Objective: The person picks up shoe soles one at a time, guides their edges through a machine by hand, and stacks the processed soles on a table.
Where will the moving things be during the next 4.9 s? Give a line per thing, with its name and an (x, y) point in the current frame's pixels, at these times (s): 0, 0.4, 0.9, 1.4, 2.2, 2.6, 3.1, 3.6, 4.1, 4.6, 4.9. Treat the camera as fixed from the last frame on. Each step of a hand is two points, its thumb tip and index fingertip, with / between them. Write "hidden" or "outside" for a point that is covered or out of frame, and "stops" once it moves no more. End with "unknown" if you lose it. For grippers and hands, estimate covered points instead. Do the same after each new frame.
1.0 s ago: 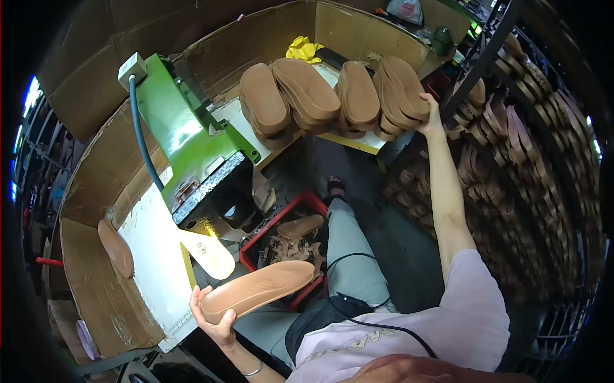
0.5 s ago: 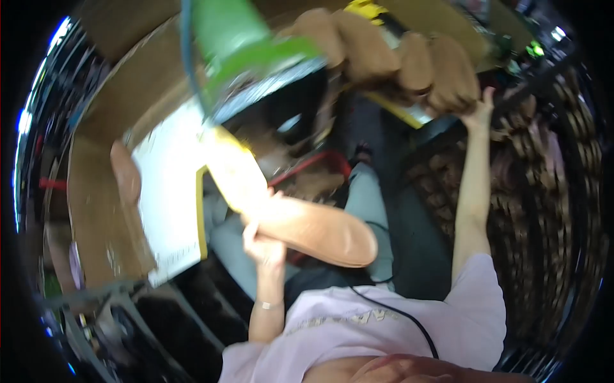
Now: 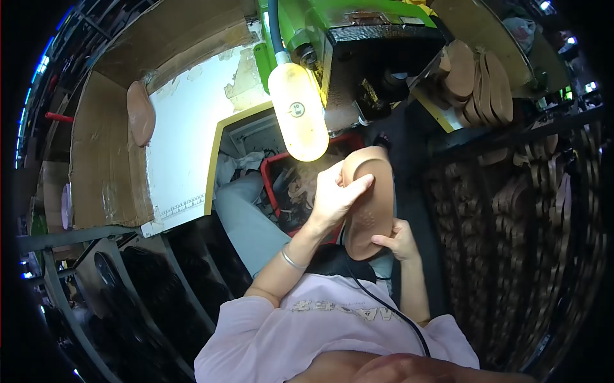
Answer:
tan shoe sole: (368, 203) (345, 197) (377, 172) (327, 165) (347, 184) (367, 184) (345, 156) (296, 188) (413, 172) (477, 62) (463, 67)
tan shoe sole: (140, 113) (140, 113) (140, 113) (140, 113) (140, 113) (140, 113) (140, 113) (140, 113) (140, 113) (140, 111) (161, 115)
left hand: (370, 176)/(369, 163) (345, 157)/(345, 147) (335, 168)/(336, 159) (278, 187)/(276, 170) (343, 159)/(340, 149) (335, 175)/(330, 161) (295, 168)/(291, 154) (255, 225)/(247, 222) (329, 214)/(329, 198) (155, 120)/(136, 126) (169, 160)/(167, 157)
right hand: (373, 240)/(371, 219) (337, 252)/(339, 230) (431, 205)/(435, 195) (399, 143)/(402, 132) (341, 209)/(350, 186) (411, 226)/(411, 215) (414, 119)/(412, 114) (327, 164)/(346, 138) (392, 144)/(407, 124) (465, 83)/(475, 94) (407, 123)/(409, 119)

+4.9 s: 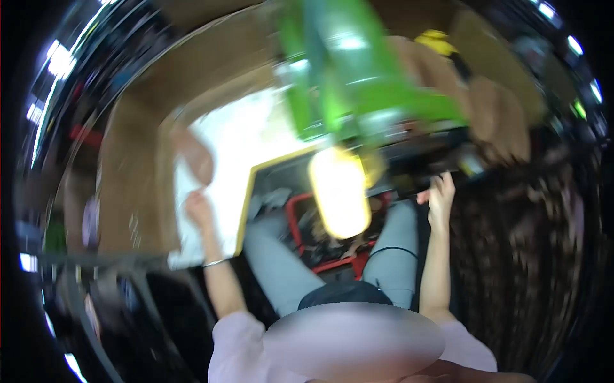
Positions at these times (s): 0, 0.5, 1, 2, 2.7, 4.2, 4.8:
tan shoe sole: (193, 153) (191, 156) (322, 224) (392, 238) (377, 217) (388, 215) (340, 241)
left hand: (200, 197)/(198, 193) (210, 151)/(176, 151) (315, 239)/(303, 219) (364, 224)/(362, 210) (333, 231)/(326, 211) (347, 223)/(341, 207) (309, 274)/(301, 270)
right hand: (428, 173)/(430, 167) (320, 246)/(321, 241) (350, 256)/(349, 232) (411, 275)/(413, 263) (433, 191)/(436, 180) (446, 176)/(441, 171) (357, 212)/(379, 192)

